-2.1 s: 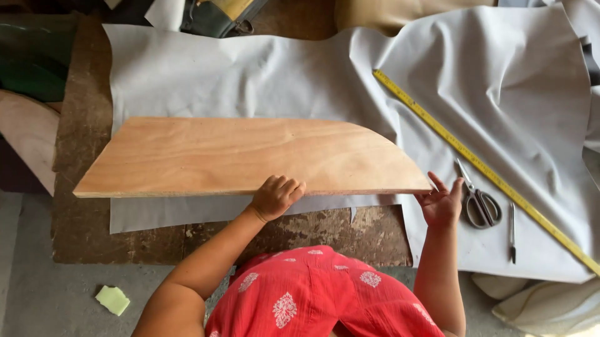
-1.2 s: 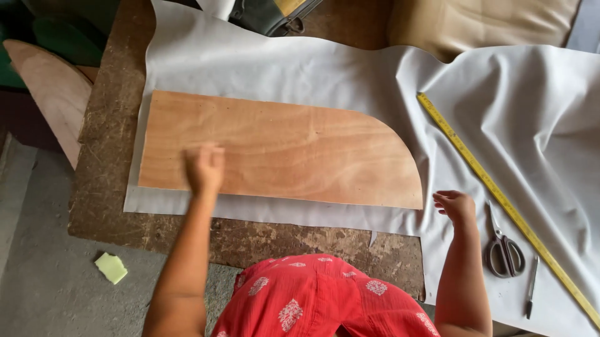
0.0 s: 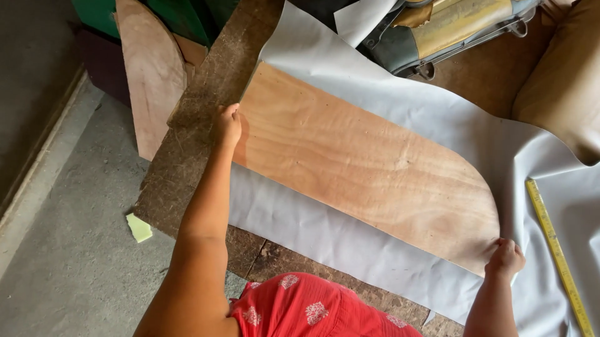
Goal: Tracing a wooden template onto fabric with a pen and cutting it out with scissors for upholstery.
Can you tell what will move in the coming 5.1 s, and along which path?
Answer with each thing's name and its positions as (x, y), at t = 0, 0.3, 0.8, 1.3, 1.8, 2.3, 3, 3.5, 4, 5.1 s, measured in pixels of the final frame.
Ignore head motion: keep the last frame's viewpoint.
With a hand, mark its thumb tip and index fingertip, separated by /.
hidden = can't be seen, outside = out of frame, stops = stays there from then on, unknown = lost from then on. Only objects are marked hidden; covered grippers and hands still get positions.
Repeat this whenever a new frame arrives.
plywood template with a curved end: (366, 168) (359, 181) (335, 179) (344, 183) (350, 190) (376, 177) (357, 197) (347, 197) (338, 187) (334, 180)
left hand: (233, 109)/(238, 104) (223, 129)/(226, 120) (209, 119)/(206, 106) (208, 137)/(214, 137) (205, 142)/(213, 140) (195, 127)/(197, 121) (215, 153)/(219, 153) (212, 158)/(207, 143) (214, 155)/(203, 140) (323, 271)/(327, 267)
right hand: (505, 245)/(500, 240) (501, 256)/(503, 258) (485, 218)/(476, 228) (499, 241)/(493, 242) (499, 245)/(498, 244) (538, 277)/(548, 246) (491, 243)/(486, 248) (487, 248)/(485, 256) (482, 241)/(477, 239) outside

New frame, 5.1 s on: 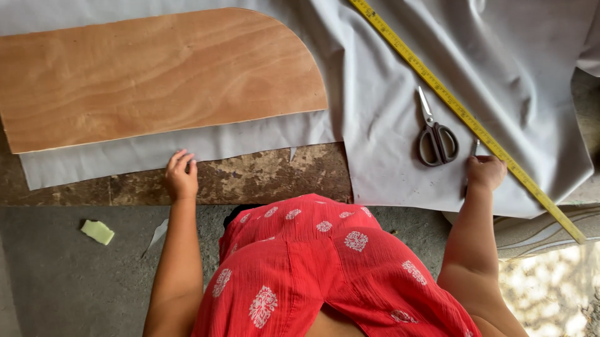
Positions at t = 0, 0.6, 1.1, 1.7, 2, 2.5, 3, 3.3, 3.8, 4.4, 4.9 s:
plywood template with a curved end: (159, 80) (159, 80) (159, 80) (159, 80) (159, 80) (164, 73) (155, 47) (161, 55) (164, 66) (159, 71) (146, 53)
black-capped ballpoint pen: (473, 164) (528, 132) (351, 94) outside outside (297, 54) (287, 24) (289, 29) (290, 44) (301, 38) outside
left hand: (192, 160)/(194, 155) (186, 148)/(191, 146) (82, 117)/(85, 110) (51, 86)/(28, 74) (45, 95)/(14, 83) (22, 99)/(19, 93) outside (9, 89)/(9, 82) (17, 98)/(3, 88) (20, 98)/(5, 92) (36, 79)/(14, 70)
right hand: (473, 155)/(477, 157) (490, 121)/(495, 115) (365, 73)/(367, 79) outside (251, 7)/(256, 10) (311, 55)/(325, 55) (310, 29)/(318, 30) (309, 36)/(318, 34) (307, 44)/(323, 41) (311, 43)/(328, 47) outside

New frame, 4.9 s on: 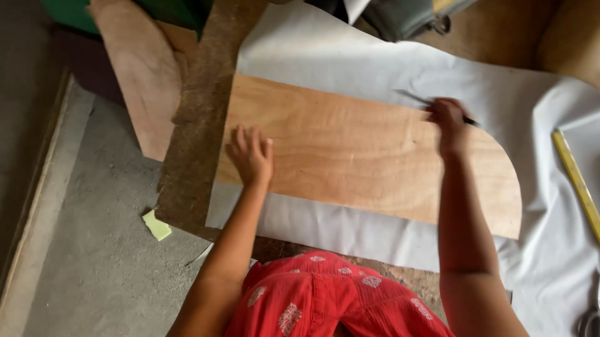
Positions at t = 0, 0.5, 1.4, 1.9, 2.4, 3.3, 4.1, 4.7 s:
black-capped ballpoint pen: (436, 107) (259, 60) (535, 137) (537, 187) (539, 232) (399, 96) (481, 114) (505, 119)
left hand: (265, 137)/(253, 125) (271, 139)/(260, 128) (270, 131)/(262, 120) (232, 161)/(205, 151) (227, 171)/(205, 156) (320, 180)/(306, 141) (321, 186)/(309, 148) (323, 184)/(309, 146)
right hand: (442, 106)/(437, 103) (257, 56)/(258, 65) (529, 131)/(522, 135) unknown

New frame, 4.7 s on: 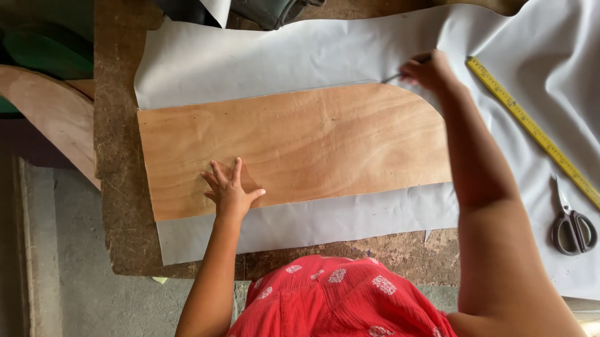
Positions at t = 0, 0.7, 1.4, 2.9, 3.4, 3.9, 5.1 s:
plywood template with a curved end: (295, 148) (295, 148) (295, 148) (210, 208) (364, 206) outside outside
light grey upholstery fabric: (394, 75) (394, 75) (394, 75) (394, 75) (394, 75) (394, 75) (373, 169)
black-capped ballpoint pen: (408, 69) (441, 81) (482, 176) hidden outside hidden (492, 107)
right hand: (402, 67)/(399, 76) (441, 83)/(432, 91) (482, 174)/(475, 175) (434, 176)/(442, 189) outside outside (433, 179)/(436, 162)

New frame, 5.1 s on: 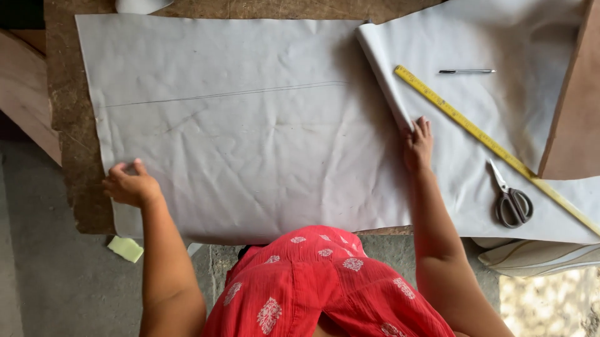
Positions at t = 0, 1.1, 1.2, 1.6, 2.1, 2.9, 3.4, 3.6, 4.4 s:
light grey upholstery fabric: (356, 131) (325, 122) (328, 124) (328, 124) (339, 131) (339, 134) (340, 133) (344, 129) (341, 123)
dark-handled scissors: (509, 198) (509, 198) (509, 198) (481, 185) (460, 231) (408, 224) (407, 209) (408, 191) (400, 138)
left hand: (134, 159)/(119, 166) (56, 164)/(33, 163) (99, 160)/(79, 147) (360, 202)/(365, 194) (379, 198)/(379, 191) (387, 198)/(383, 201) (394, 197)/(389, 199) (394, 197)/(388, 200) (385, 203)/(382, 204)
right hand: (412, 134)/(416, 119) (420, 115)/(424, 103) (442, 142)/(454, 132) (475, 199)/(488, 185) (448, 233)/(445, 224) (398, 217)/(394, 219) (400, 196)/(396, 202) (400, 179)/(396, 190) (386, 129)/(385, 139)

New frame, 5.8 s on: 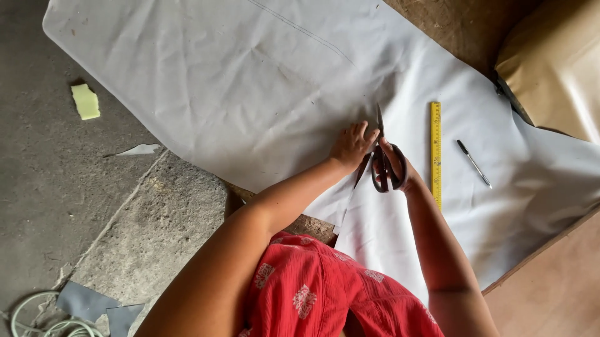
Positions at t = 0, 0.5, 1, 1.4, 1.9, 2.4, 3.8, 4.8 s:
light grey upholstery fabric: (347, 126) (344, 127) (337, 130) (336, 134) (334, 136) (335, 145) (331, 155) (316, 147)
dark-handled scissors: (385, 156) (380, 152) (376, 144) (373, 135) (368, 132) (355, 131) (321, 131) (281, 109)
left hand: (363, 155)/(375, 133) (352, 150)/(360, 146) (346, 164)/(356, 159) (339, 175)/(350, 169) (334, 188)/(346, 181) (335, 203)/(345, 198) (334, 224)/(343, 228) (330, 232)/(338, 233)
right hand: (380, 136)/(370, 153) (367, 138)/(370, 155) (361, 136)/(365, 148) (357, 132)/(362, 139) (349, 132)/(359, 139) (339, 135)/(347, 138) (305, 133)/(316, 135) (260, 108)/(276, 113)

